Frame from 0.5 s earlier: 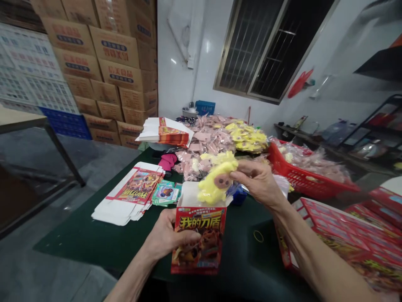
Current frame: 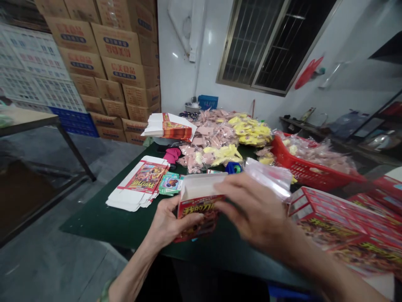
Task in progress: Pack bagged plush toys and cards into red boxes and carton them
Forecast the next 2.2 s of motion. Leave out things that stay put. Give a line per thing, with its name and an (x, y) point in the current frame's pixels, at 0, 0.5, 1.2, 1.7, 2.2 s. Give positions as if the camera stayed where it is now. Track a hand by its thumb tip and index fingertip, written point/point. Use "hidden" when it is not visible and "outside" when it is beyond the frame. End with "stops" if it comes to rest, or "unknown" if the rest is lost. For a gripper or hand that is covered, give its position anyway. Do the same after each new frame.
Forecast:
open red printed box: (200, 208) (136, 213) (134, 215) (131, 216) (149, 216)
blue picture card: hidden (192, 221) (208, 186) hidden hidden
colorful trading card: hidden hidden hidden (196, 185) (205, 174)
left hand: (202, 216)/(200, 206) (140, 223)/(131, 225) (138, 223)/(130, 224) (133, 226)/(127, 224) (149, 227)/(145, 221)
right hand: (215, 201)/(208, 188) (192, 263)/(195, 226) (209, 184)/(206, 186) (195, 196)/(196, 192) (208, 174)/(208, 169)

